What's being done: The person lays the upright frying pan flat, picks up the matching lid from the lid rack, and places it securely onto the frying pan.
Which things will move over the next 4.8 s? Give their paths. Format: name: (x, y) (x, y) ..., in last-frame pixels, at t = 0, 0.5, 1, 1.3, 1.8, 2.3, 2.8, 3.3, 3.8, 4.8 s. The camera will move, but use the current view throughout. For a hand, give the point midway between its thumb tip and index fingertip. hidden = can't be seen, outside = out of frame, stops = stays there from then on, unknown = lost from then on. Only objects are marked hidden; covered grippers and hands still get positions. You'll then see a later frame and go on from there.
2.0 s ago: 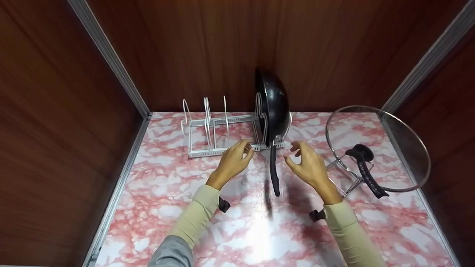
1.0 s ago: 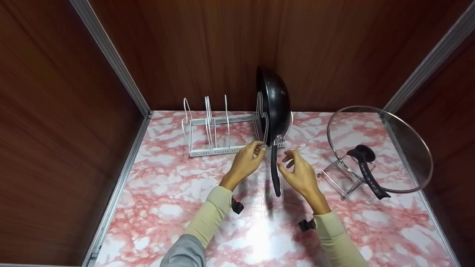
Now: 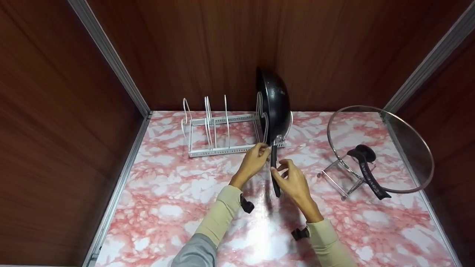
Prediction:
left hand: (274, 145) (279, 147) (283, 148) stops
right hand: (279, 163) (275, 165) (273, 168) (272, 169) stops

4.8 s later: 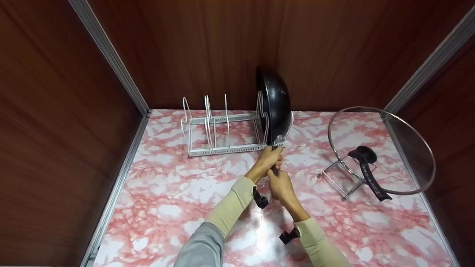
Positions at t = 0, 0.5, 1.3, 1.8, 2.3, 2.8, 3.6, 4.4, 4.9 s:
black frying pan: (275, 108) (274, 108) (274, 106) (274, 106) (275, 105) (275, 100) (276, 97) (278, 93) (279, 90)
left hand: (285, 150) (285, 149) (286, 147) (287, 146) (286, 147) (287, 143) (287, 143) (290, 141) (292, 140)

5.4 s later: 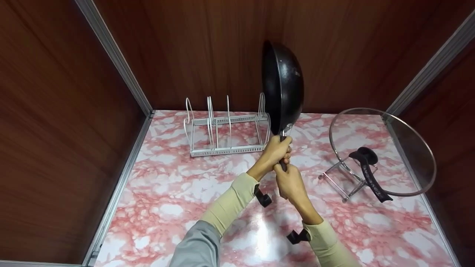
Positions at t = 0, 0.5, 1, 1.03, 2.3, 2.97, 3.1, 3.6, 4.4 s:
black frying pan: (283, 90) (285, 88) (289, 84) (289, 84) (293, 76) (292, 76) (291, 76) (290, 77) (286, 80)
left hand: (294, 141) (297, 140) (299, 141) (299, 140) (304, 138) (304, 139) (303, 139) (303, 139) (298, 135)

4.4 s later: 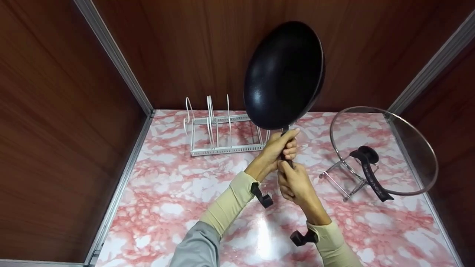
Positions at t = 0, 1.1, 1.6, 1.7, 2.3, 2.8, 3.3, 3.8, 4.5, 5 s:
black frying pan: (285, 78) (279, 81) (278, 84) (277, 84) (276, 89) (274, 91) (273, 92) (275, 92) (274, 95) (273, 98)
left hand: (297, 134) (293, 134) (292, 136) (292, 136) (289, 136) (289, 136) (284, 136) (283, 136) (279, 140) (277, 143)
right hand: (286, 169) (280, 166) (278, 167) (277, 167) (273, 166) (269, 169) (266, 168) (267, 165) (296, 144) (318, 124)

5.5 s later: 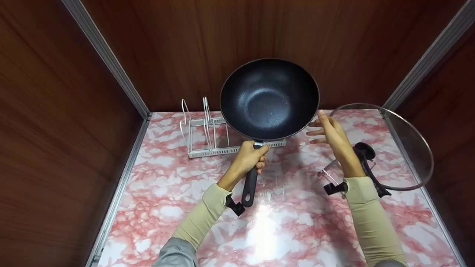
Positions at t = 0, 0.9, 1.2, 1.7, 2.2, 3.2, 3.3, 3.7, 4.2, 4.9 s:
black frying pan: (269, 103) (269, 110) (270, 112) (272, 115) (273, 117) (277, 117) stops
left hand: (270, 148) (267, 154) (266, 156) (266, 159) (264, 161) (263, 162) (262, 162) (259, 162) (256, 166) (250, 167)
right hand: (322, 113) (323, 100) (320, 99) (313, 105) (317, 112) (323, 114) stops

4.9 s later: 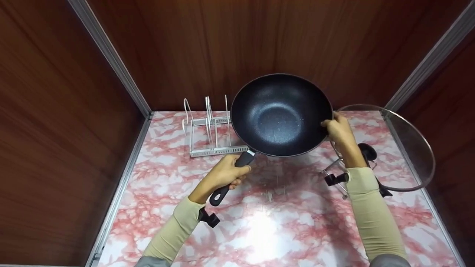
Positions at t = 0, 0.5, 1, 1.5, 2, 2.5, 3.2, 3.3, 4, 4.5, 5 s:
black frying pan: (281, 118) (279, 120) (283, 125) (284, 129) (284, 132) (285, 136) (285, 140) (285, 141) (285, 147) (284, 151) (282, 155)
left hand: (252, 167) (246, 168) (241, 170) (241, 172) (238, 173) (234, 174) (230, 173) (229, 173) (225, 174) (223, 176) (220, 178)
right hand: (326, 116) (325, 116) (327, 117) (329, 123) (330, 131) (330, 135) (331, 143) (331, 143) (331, 153) (330, 158) (326, 162)

